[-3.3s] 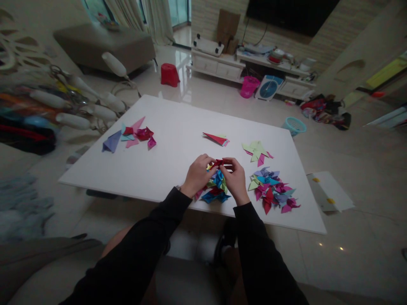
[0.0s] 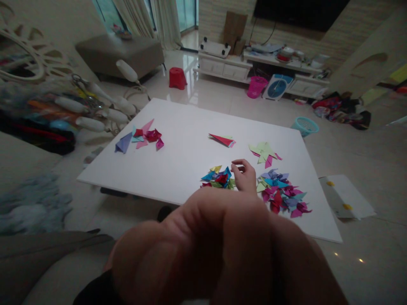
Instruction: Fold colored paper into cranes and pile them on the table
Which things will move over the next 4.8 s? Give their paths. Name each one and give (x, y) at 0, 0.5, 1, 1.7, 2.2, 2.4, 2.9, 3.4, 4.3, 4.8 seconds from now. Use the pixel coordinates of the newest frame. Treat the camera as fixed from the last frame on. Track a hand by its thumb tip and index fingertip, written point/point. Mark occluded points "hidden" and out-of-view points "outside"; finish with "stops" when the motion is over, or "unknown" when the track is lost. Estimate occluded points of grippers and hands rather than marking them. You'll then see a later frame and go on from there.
red foil paper crane: (151, 136) (151, 136) (151, 136) (151, 136) (179, 143) (194, 147) (196, 165) (204, 168) (207, 171) (204, 174)

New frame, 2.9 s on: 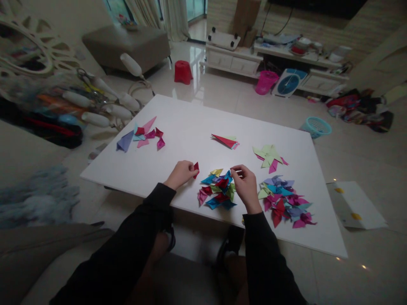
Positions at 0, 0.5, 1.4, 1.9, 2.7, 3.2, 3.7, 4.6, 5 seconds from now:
red foil paper crane: (196, 169) (204, 171) (207, 175) (204, 178) stops
magenta foil paper crane: (160, 144) (160, 144) (160, 144) (161, 142) (222, 173) (221, 175) (220, 181) (217, 178) (191, 187)
left hand: (197, 171)/(192, 175) (202, 173)/(203, 174) (207, 176)/(208, 176) (174, 155)/(172, 150) (214, 176)/(216, 176) (213, 177)/(218, 178) (213, 179)/(219, 180) (213, 176)/(213, 177) (188, 186)/(190, 184)
right hand: (231, 169)/(230, 171) (232, 172)/(230, 174) (232, 172)/(230, 174) (232, 171)/(230, 174) (230, 170)/(228, 171) (228, 175)/(224, 169) (224, 181)/(222, 175) (222, 179)/(222, 176) (226, 178)/(225, 174)

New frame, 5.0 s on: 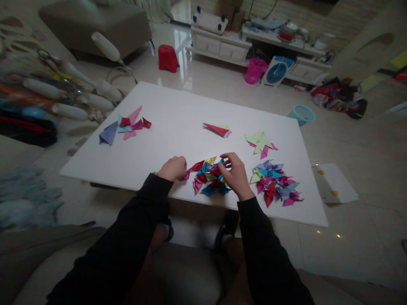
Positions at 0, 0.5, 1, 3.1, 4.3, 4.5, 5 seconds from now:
dark red foil paper crane: (147, 124) (147, 124) (147, 124) (165, 129) (222, 172) (234, 180) (233, 183)
left hand: (183, 175)/(184, 173) (191, 172)/(191, 170) (191, 171)/(192, 170) (168, 141)/(166, 136) (208, 168)/(214, 168) (208, 166)/(214, 166) (207, 164)/(212, 163)
right hand: (221, 163)/(219, 160) (221, 164)/(219, 164) (221, 165)/(219, 165) (225, 163)/(223, 165) (227, 172)/(227, 173) (238, 181)/(238, 182) (236, 183)/(235, 181)

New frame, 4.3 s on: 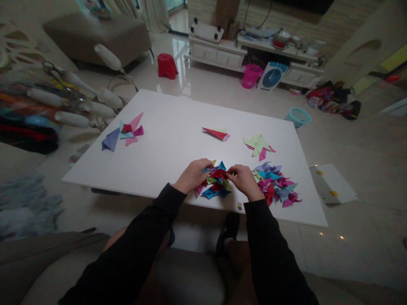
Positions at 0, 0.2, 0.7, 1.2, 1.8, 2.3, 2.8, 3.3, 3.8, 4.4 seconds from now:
dark red foil paper crane: (222, 175) (234, 182) (232, 186) stops
small magenta foil paper crane: (139, 131) (139, 131) (139, 131) (139, 131) (139, 131) (139, 131) (171, 142) (202, 152) (232, 162) (230, 169)
left hand: (208, 171)/(213, 171) (208, 169)/(214, 169) (207, 167)/(212, 167) (206, 167)/(211, 168) (194, 157)/(197, 155) (139, 133)/(134, 135) unknown
right hand: (227, 175)/(226, 176) (237, 183)/(238, 184) (236, 186)/(234, 183) (236, 186)/(234, 184) (228, 179)/(229, 180) (224, 173)/(226, 176) (225, 172)/(227, 175) (228, 171)/(228, 173) (239, 169)/(237, 171) (236, 168)/(236, 172)

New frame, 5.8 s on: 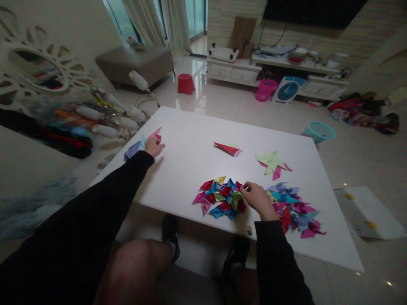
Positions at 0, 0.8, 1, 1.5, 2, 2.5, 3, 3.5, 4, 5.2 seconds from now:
red foil paper crane: (153, 141) (235, 182) (234, 184) (237, 187) (227, 183) (225, 184) (224, 184) (224, 184) (225, 185) (239, 189)
left hand: (165, 145)/(164, 142) (229, 197)/(239, 193) (230, 200)/(239, 195) (231, 203)/(238, 203) (232, 187)/(229, 178) (224, 186)/(227, 183) (223, 187)/(227, 180) (222, 186)/(226, 180) (223, 187)/(227, 180) (211, 178)/(213, 169)
right hand: (241, 188)/(242, 192) (242, 178)/(238, 177) (239, 184)/(235, 181) (242, 187)/(240, 188) (232, 184)/(230, 184) (228, 186)/(227, 189) (228, 187)/(227, 189) (232, 187)/(229, 186) (228, 189)/(227, 188) (245, 189)/(245, 191)

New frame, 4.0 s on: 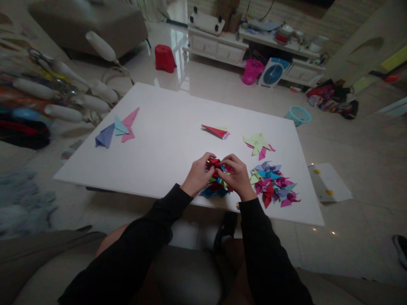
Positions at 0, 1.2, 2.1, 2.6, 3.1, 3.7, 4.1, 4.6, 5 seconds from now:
red foil paper crane: (216, 164) (228, 170) (226, 169) (226, 170) (226, 170) hidden hidden hidden hidden
lavender folded paper: (105, 136) (105, 136) (105, 136) (105, 136) (104, 134) (213, 147) (221, 154) (225, 159) (222, 156)
left hand: (213, 167)/(217, 160) (200, 159)/(203, 150) (202, 161)/(204, 157) (147, 142)/(144, 138) (110, 139)/(108, 138) (207, 159)/(207, 154) (211, 164)/(214, 161) (216, 161)/(212, 163) (212, 157)/(207, 160)
right hand: (219, 169)/(217, 168) (234, 170)/(234, 171) (230, 167)/(232, 170) (230, 164)/(230, 167) (229, 163)/(229, 167) (228, 149)/(220, 155) (223, 154)/(224, 149) (232, 155)/(236, 161) (232, 151)/(236, 158)

